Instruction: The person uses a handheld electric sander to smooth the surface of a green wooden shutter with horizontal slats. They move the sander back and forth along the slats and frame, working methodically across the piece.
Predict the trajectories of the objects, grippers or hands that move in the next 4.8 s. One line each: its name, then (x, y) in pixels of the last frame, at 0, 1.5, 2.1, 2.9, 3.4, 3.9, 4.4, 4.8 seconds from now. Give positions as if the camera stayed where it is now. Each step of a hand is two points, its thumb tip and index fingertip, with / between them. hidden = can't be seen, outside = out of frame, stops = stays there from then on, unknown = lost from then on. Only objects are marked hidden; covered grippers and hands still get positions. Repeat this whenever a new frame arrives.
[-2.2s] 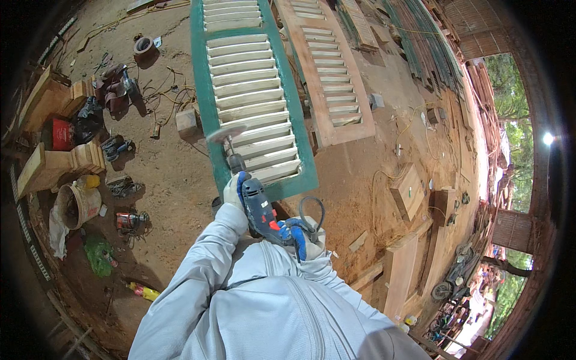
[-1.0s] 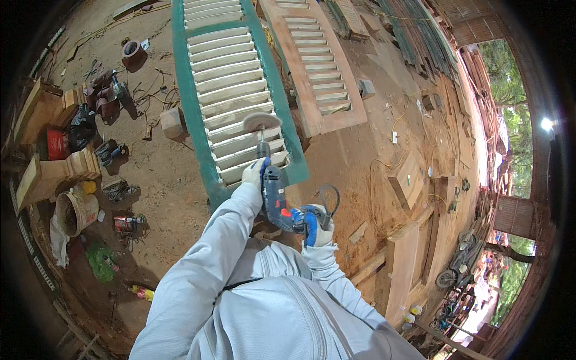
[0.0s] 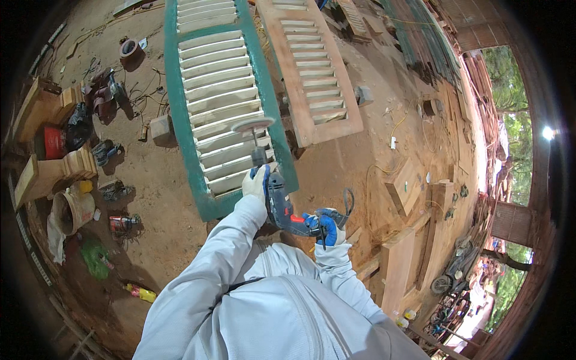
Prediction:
dark blue electric drill with sanding disc: (276, 193) (276, 203) (248, 214) (229, 201) (244, 197) (283, 173) (231, 189) (252, 186)
left hand: (266, 164)/(268, 167) (266, 175)/(268, 178) (243, 184)/(245, 188) (224, 174)/(228, 175) (238, 176)/(240, 176) (276, 143)/(279, 147) (215, 163)/(220, 165) (239, 156)/(242, 159)
right hand: (324, 217)/(321, 211) (327, 219)/(325, 212) (294, 239)/(293, 234) (274, 230)/(272, 223) (296, 214)/(291, 207) (333, 198)/(330, 193) (285, 203)/(282, 195) (303, 204)/(299, 197)

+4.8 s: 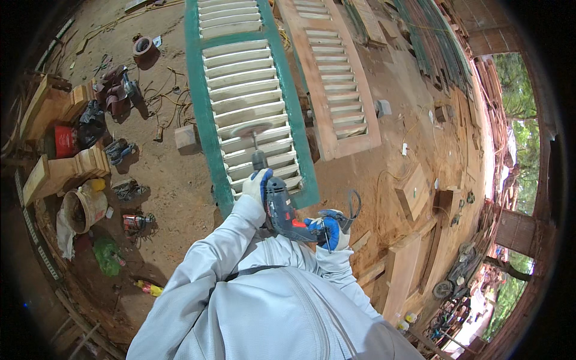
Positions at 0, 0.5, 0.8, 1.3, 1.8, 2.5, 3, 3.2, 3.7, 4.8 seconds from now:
dark blue electric drill with sanding disc: (279, 200) (268, 209) (276, 206) (313, 188) (296, 203) (255, 216) (273, 210) (262, 213) (256, 200) (259, 191)
left hand: (266, 169)/(269, 172) (254, 181)/(259, 185) (263, 178)/(268, 182) (296, 165)/(301, 168) (284, 175)/(289, 179) (255, 199)/(255, 197) (270, 190)/(272, 188) (257, 197)/(260, 192) (250, 176)/(254, 178) (248, 165)/(251, 167)
right hand: (327, 219)/(323, 213) (316, 226)/(312, 220) (325, 218)/(320, 214) (360, 195)/(357, 191) (340, 218)/(338, 213) (284, 254)/(278, 245) (306, 238)/(303, 230) (296, 243)/(295, 234) (293, 228)/(291, 221) (300, 217)/(298, 209)

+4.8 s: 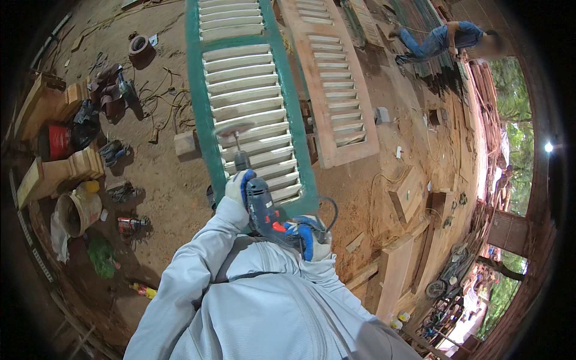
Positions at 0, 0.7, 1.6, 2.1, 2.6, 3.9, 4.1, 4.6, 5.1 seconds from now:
dark blue electric drill with sanding disc: (260, 200) (306, 195) (303, 191) (297, 193) (301, 193) (251, 207) (256, 207) (270, 200) (301, 190)
left hand: (247, 173)/(250, 174) (295, 165)/(297, 168) (288, 165)/(293, 171) (285, 164)/(288, 168) (284, 164)/(291, 170) (243, 175)/(247, 180) (245, 175)/(249, 180) (257, 174)/(264, 179) (290, 162)/(294, 165)
right hand: (301, 226)/(299, 218) (344, 219)/(341, 215) (348, 200)/(344, 196) (340, 213)/(338, 206) (341, 204)/(340, 198) (292, 230)/(291, 223) (297, 228)/(296, 221) (305, 219)/(302, 212) (339, 208)/(337, 202)

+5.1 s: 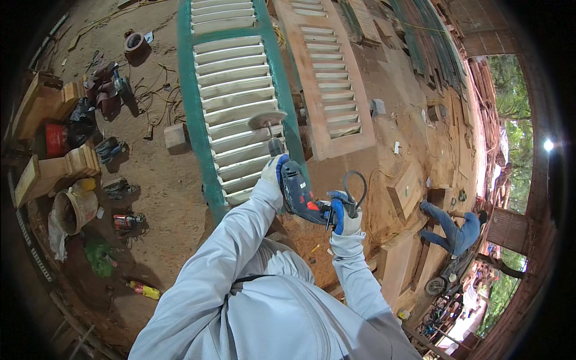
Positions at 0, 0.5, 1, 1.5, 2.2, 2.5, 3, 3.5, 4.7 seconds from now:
dark blue electric drill with sanding disc: (294, 183) (268, 178) (247, 188) (261, 185) (274, 166) (237, 180) (255, 182) (251, 185) (283, 175)
left hand: (283, 154)/(287, 157) (255, 150)/(259, 154) (234, 163)/(237, 166) (248, 155)/(251, 160) (263, 136)/(267, 143) (224, 153)/(226, 156) (243, 150)/(249, 155) (241, 153)/(245, 155) (272, 145)/(276, 151)
right hand: (334, 201)/(331, 194) (306, 195)/(307, 187) (282, 212)/(282, 203) (298, 209)/(299, 200) (312, 190)/(313, 181) (280, 202)/(280, 191) (297, 202)/(298, 194) (290, 209)/(290, 201) (326, 189)/(323, 184)

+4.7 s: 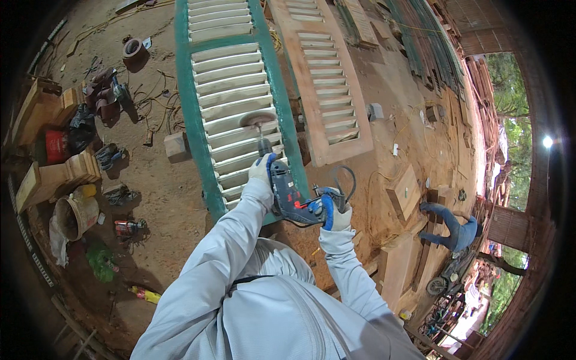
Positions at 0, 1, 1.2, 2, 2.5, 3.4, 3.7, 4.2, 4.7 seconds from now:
dark blue electric drill with sanding disc: (283, 183) (292, 177) (294, 175) (265, 189) (235, 195) (253, 175) (248, 178) (246, 177) (251, 176)
left hand: (271, 153)/(275, 159) (279, 152)/(284, 158) (279, 151)/(285, 156) (253, 162)/(257, 166) (232, 164)/(235, 169) (238, 146)/(244, 151) (239, 148)/(242, 154) stops
right hand: (324, 196)/(322, 191) (327, 194)/(324, 188) (327, 194)/(324, 189) (305, 204)/(302, 198) (267, 225)/(265, 217) (294, 190)/(292, 183) (285, 199)/(284, 193) (284, 197)/(283, 191) (283, 194)/(280, 187)

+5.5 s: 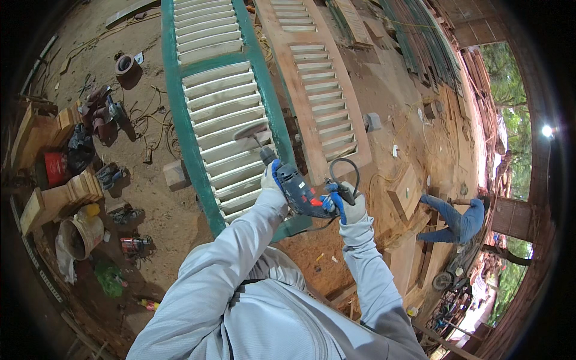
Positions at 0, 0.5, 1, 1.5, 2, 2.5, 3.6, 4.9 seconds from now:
dark blue electric drill with sanding disc: (292, 183) (294, 181) (260, 191) (232, 202) (246, 205) (244, 207) (293, 186) (263, 185)
left hand: (273, 161)/(282, 166) (281, 150)/(284, 155) (246, 160)/(250, 166) (216, 174)/(222, 176) (233, 174)/(238, 177) (232, 174)/(235, 177) (273, 162)/(281, 168) (256, 156)/(261, 162)
right hand: (332, 193)/(328, 189) (326, 206)/(324, 200) (294, 215)/(292, 208) (268, 227)/(264, 218) (279, 228)/(278, 220) (278, 232)/(278, 224) (328, 199)/(326, 193) (294, 211)/(292, 203)

